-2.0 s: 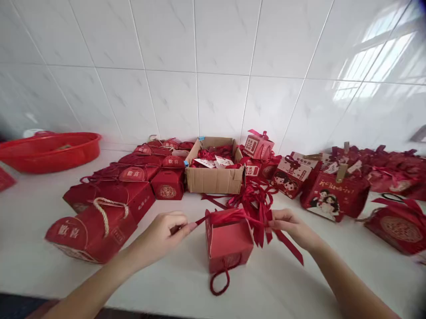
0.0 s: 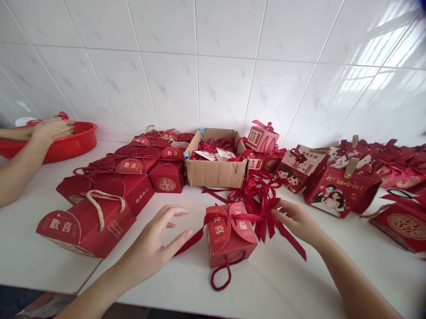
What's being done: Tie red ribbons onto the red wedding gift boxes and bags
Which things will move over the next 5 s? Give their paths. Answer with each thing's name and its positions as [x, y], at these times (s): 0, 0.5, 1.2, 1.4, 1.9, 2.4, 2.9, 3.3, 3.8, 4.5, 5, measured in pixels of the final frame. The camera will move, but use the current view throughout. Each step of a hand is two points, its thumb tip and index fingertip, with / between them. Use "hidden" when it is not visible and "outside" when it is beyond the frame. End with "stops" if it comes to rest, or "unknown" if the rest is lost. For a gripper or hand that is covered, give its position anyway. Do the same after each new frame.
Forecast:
small red gift box with cord handle: [230, 234] [236, 237] [240, 236] [240, 235] [242, 227] [240, 228] [241, 229] [241, 229] [238, 234] [239, 237] [241, 249]
red satin ribbon: [230, 217] [234, 219] [238, 221] [238, 220] [240, 214] [238, 215] [238, 218] [238, 222] [239, 222] [249, 218] [264, 213]
left hand: [188, 232]/[187, 217] [222, 224]/[221, 212] [229, 222]/[219, 213] [229, 223]/[222, 218] [232, 216]/[231, 219] [233, 217]/[231, 220] [230, 218]/[215, 226] [230, 221]/[214, 228] [228, 223]/[206, 225] [228, 221]/[223, 202] [255, 222]/[266, 210]
right hand: [269, 211]/[269, 214] [259, 222]/[257, 210] [255, 225]/[264, 229] [254, 225]/[264, 229] [256, 217]/[264, 225] [253, 224]/[265, 232] [257, 226]/[271, 240] [260, 230]/[276, 241] [266, 226]/[277, 238] [279, 216]/[270, 219] [274, 213]/[266, 216]

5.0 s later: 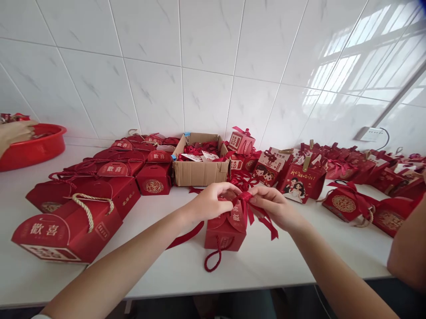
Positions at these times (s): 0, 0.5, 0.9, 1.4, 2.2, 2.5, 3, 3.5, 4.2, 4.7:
red satin ribbon: [242, 198] [245, 201] [237, 201] [228, 208] [228, 204] [231, 203] [232, 196] [231, 197] [224, 208] [223, 204]
left hand: [236, 207]/[244, 198] [232, 200]/[234, 200] [231, 197]/[232, 196] [216, 206]/[208, 207] [219, 206]/[207, 209] [238, 196]/[230, 192] [239, 181]/[239, 180] [226, 197]/[222, 203] [221, 211]/[224, 206] [220, 206]/[224, 203]
right hand: [249, 197]/[244, 201] [257, 195]/[250, 199] [238, 206]/[236, 208] [232, 207]/[231, 212] [228, 205]/[231, 212] [226, 209]/[226, 213] [228, 206]/[234, 218] [229, 204]/[233, 207] [230, 209]/[227, 206] [227, 209]/[225, 210]

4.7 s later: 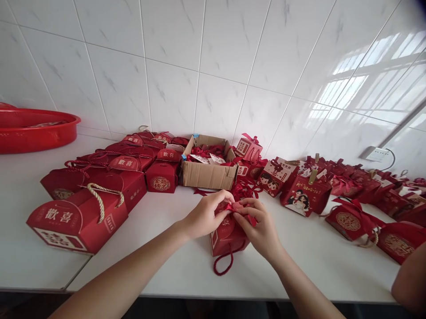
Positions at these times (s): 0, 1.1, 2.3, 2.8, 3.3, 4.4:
red satin ribbon: [232, 207] [235, 210] [234, 208] [238, 211] [238, 214] [234, 216]
left hand: [230, 209]/[233, 207] [230, 214]/[230, 215] [224, 210]/[226, 212] [230, 220]/[223, 221] [232, 215]/[223, 220] [235, 212]/[224, 220]
right hand: [235, 214]/[232, 214] [243, 207]/[237, 210] [247, 208]/[239, 200] [251, 221]/[246, 212] [246, 228]/[238, 222] [241, 210]/[238, 206]

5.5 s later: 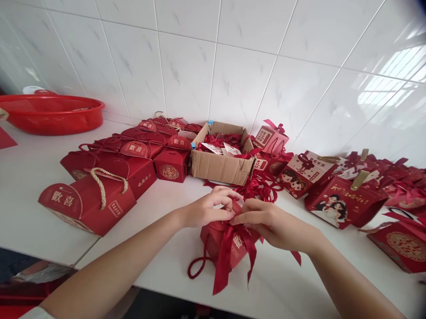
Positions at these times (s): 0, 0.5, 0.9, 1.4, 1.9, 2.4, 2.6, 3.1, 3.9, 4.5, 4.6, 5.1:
small red gift box with cord handle: [228, 240] [229, 239] [228, 241] [227, 242] [226, 240] [231, 239] [231, 238] [234, 239] [237, 239] stops
red satin ribbon: [232, 227] [232, 228] [233, 227] [234, 227] [234, 228] [236, 228] [236, 229] [240, 227] [243, 224] stops
left hand: [232, 216]/[225, 221] [233, 218]/[223, 215] [233, 216]/[222, 212] [236, 214]/[223, 211] [237, 218]/[221, 210] [237, 218]/[218, 212] [237, 219]/[217, 212] [238, 222]/[217, 209] [240, 221]/[219, 212] [241, 223]/[218, 214] stops
right hand: [249, 222]/[229, 229] [252, 225]/[228, 230] [254, 228]/[227, 234] [255, 228]/[227, 236] [254, 227]/[227, 238] [253, 224]/[230, 234] [252, 222]/[236, 230] [253, 220]/[255, 217] [247, 220]/[262, 220] stops

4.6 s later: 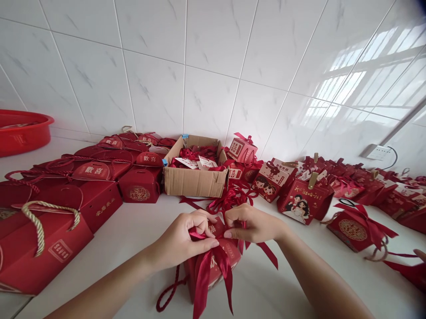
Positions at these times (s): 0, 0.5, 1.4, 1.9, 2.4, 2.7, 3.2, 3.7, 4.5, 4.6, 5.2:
small red gift box with cord handle: [212, 260] [213, 261] [210, 266] [212, 262] [210, 264] [211, 263] [210, 263] [210, 264] [211, 267] [211, 266] [215, 270]
red satin ribbon: [218, 243] [218, 242] [211, 246] [214, 244] [217, 244] [216, 244] [216, 244] [212, 247] [213, 247] [212, 248] [215, 255]
left hand: [217, 243]/[192, 237] [216, 244]/[195, 237] [213, 232]/[197, 237] [217, 240]/[197, 234] [220, 243]/[192, 242] [218, 242]/[193, 240] [218, 241]/[196, 242] [211, 217]/[217, 231] [204, 203]/[210, 218] [203, 202]/[208, 217] [201, 200]/[205, 218]
right hand: [225, 238]/[240, 235] [226, 236]/[238, 235] [213, 246]/[217, 247] [217, 243]/[218, 242] [220, 244]/[227, 237] [222, 242]/[229, 237] [223, 241]/[233, 235] [224, 222]/[230, 228] [222, 239]/[220, 241] [219, 246]/[217, 245] [224, 262]/[226, 255]

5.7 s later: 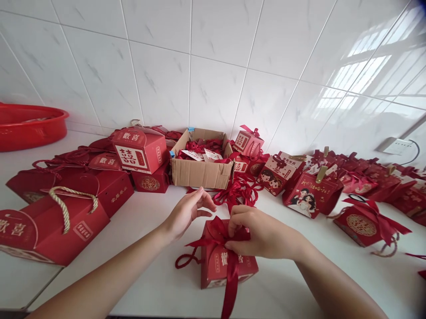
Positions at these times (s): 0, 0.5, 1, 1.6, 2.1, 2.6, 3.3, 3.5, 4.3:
small red gift box with cord handle: [227, 256] [230, 258] [235, 260] [263, 237] [299, 208] [286, 208] [276, 200] [273, 189] [264, 147]
red satin ribbon: [224, 244] [228, 245] [234, 246] [267, 222] [302, 194] [291, 193] [279, 186] [278, 175] [271, 134]
left hand: [206, 188]/[211, 206] [206, 188]/[212, 207] [205, 188]/[211, 205] [205, 187]/[210, 205] [203, 185]/[207, 201] [205, 185]/[207, 202] [208, 190]/[211, 207] [217, 202]/[217, 218] [225, 219]/[223, 231]
right hand: [230, 248]/[239, 244] [236, 249]/[241, 246] [249, 250]/[245, 248] [282, 225]/[281, 223] [305, 197]/[308, 197] [294, 195]/[294, 194] [284, 197]/[280, 177] unknown

